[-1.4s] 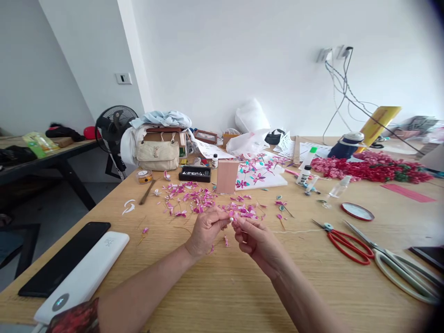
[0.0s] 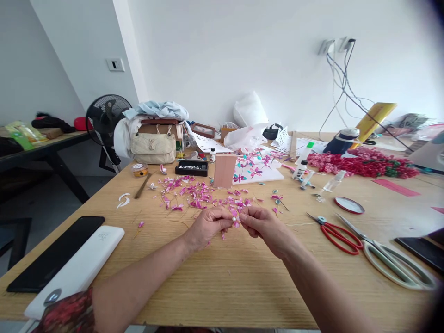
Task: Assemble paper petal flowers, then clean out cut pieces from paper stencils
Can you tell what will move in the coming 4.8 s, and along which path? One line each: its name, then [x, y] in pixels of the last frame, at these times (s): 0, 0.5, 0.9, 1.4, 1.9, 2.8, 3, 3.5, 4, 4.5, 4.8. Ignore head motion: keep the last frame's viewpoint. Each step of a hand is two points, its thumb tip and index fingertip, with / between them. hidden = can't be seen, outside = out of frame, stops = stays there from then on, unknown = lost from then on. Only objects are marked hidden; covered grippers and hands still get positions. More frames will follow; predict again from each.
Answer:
pink petal flower with pearl center: [234, 218] [236, 220] [239, 231] [236, 225] [237, 224] [232, 218] [230, 215] [229, 216] [223, 210] stops
pink petal on wire stem: [275, 211] [275, 211] [275, 211] [275, 211] [275, 211] [274, 201] [282, 192] [369, 202] [305, 242] [299, 247] [290, 238]
thin pale thread: [297, 225] [299, 225] [295, 224] [290, 224] [286, 224] [266, 222] [268, 217] [268, 228] [260, 227] stops
left hand: [236, 222]/[238, 226] [237, 225]/[239, 228] [240, 235]/[240, 239] [238, 231]/[238, 233] [238, 228]/[239, 232] [234, 222]/[232, 226] [233, 223]/[231, 225] [227, 221]/[226, 219] [224, 214]/[223, 214] stops
right hand: [236, 215]/[246, 225] [241, 213]/[242, 221] [235, 222]/[240, 227] [237, 222]/[240, 228] [295, 207]/[294, 208] [277, 199]/[277, 200] [286, 189]/[285, 189] [379, 204]/[392, 208] [303, 243]/[307, 246] [301, 246]/[300, 247] [298, 235]/[298, 235]

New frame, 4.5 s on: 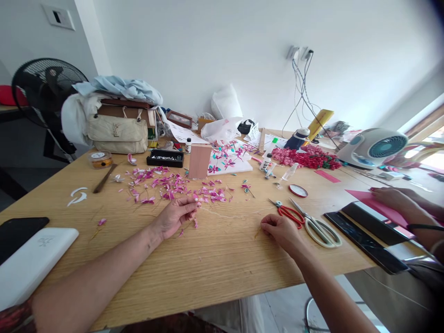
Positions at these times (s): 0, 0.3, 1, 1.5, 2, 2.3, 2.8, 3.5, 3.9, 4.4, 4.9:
pink petal on wire stem: [260, 228] [251, 222] [172, 209] hidden hidden hidden hidden hidden hidden hidden hidden
thin pale thread: [232, 216] [231, 216] [250, 211] [246, 212] [248, 211] [254, 209] stops
left hand: [198, 206]/[196, 207] [200, 205]/[198, 206] [202, 208]/[203, 211] [200, 208]/[206, 213] [200, 209]/[206, 212] [202, 204]/[204, 208] [205, 208]/[208, 211] [203, 205]/[207, 209] [203, 207]/[208, 212] [204, 209]/[208, 211] [201, 205]/[206, 208]
right hand: [262, 227]/[262, 228] [260, 218]/[261, 218] [206, 202]/[206, 206] [203, 207]/[202, 210] [204, 207]/[206, 210] [214, 206]/[214, 199] [203, 209]/[203, 207] [206, 212]/[208, 204] [209, 215]/[207, 207] [204, 206]/[202, 212] [206, 208]/[208, 201]

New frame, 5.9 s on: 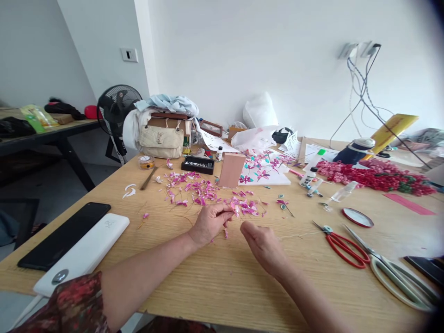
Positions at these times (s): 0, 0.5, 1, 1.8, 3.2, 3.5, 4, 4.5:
pink petal flower with pearl center: [236, 212] [248, 231] [250, 238] [242, 214] [248, 245] [250, 245] [247, 244] [242, 237]
thin pale thread: [295, 237] [305, 229] [307, 229] [313, 242] [272, 261] [270, 258] stops
left hand: [234, 213]/[236, 218] [245, 232]/[249, 238] [246, 238]/[248, 245] [243, 217]/[239, 226] [245, 243]/[242, 250] [247, 244]/[248, 248] [245, 243]/[246, 248] [244, 239]/[239, 243]
right hand: [243, 230]/[246, 242] [247, 212]/[255, 224] [249, 222]/[250, 231] [254, 225]/[246, 229] [239, 239]/[239, 247] [240, 234]/[245, 243] [233, 236]/[240, 239] [242, 226]/[251, 237]

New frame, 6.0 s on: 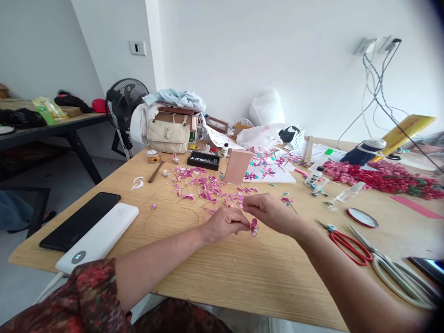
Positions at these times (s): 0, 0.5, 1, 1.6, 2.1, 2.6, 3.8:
pink petal flower with pearl center: [254, 227] [241, 213] [243, 206] [242, 205] [246, 207] [250, 216] [248, 215]
thin pale thread: [309, 222] [302, 226] [302, 227] [300, 233] [308, 233] [317, 232] [320, 235]
left hand: [251, 228]/[253, 233] [244, 218]/[244, 224] [242, 208]/[241, 212] [243, 209]/[242, 214] [243, 211]/[247, 213] [250, 219]/[253, 222] [247, 219]/[250, 223]
right hand: [244, 209]/[252, 219] [250, 223]/[245, 231] [247, 214]/[252, 224] [244, 217]/[248, 227] [256, 203]/[254, 207] [249, 206]/[249, 214] [252, 210]/[256, 222]

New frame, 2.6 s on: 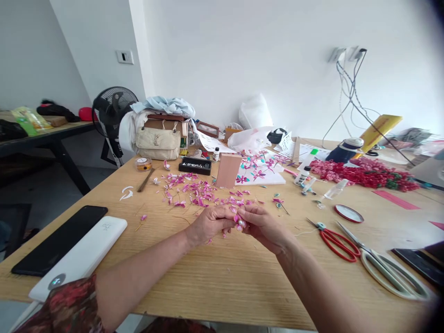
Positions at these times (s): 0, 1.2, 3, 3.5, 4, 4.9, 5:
pink petal flower with pearl center: [240, 221] [238, 220] hidden [216, 194] [232, 200] [227, 202] [228, 202]
pink petal on wire stem: [144, 218] [144, 218] [139, 202] [236, 196] [237, 202] [234, 206] [234, 205]
thin pale thread: [304, 233] [307, 236] hidden [296, 221] [297, 222] [292, 224] [291, 224]
right hand: [238, 211]/[239, 218] [241, 215]/[246, 226] [143, 199]/[148, 200] [241, 193]/[243, 197] [239, 202]/[241, 209] [232, 209]/[234, 216] [233, 209]/[235, 215]

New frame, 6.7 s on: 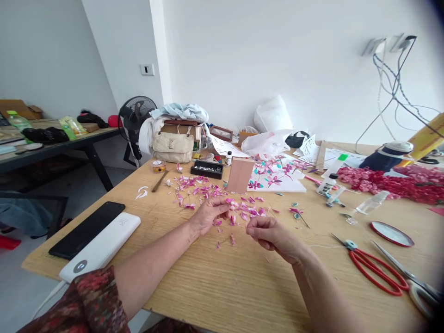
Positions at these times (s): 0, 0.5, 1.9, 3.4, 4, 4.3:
pink petal flower with pearl center: [232, 205] [232, 208] [233, 212] [237, 216] [238, 211] [239, 211]
pink petal on wire stem: [246, 220] [242, 212] [236, 215] hidden hidden hidden
thin pale thread: [316, 246] [305, 237] [300, 238] hidden [300, 240] [303, 238]
right hand: [246, 229]/[250, 235] [242, 216]/[244, 221] [236, 218]/[233, 222] [239, 216]/[244, 224] [242, 217]/[243, 223] [243, 217]/[244, 223]

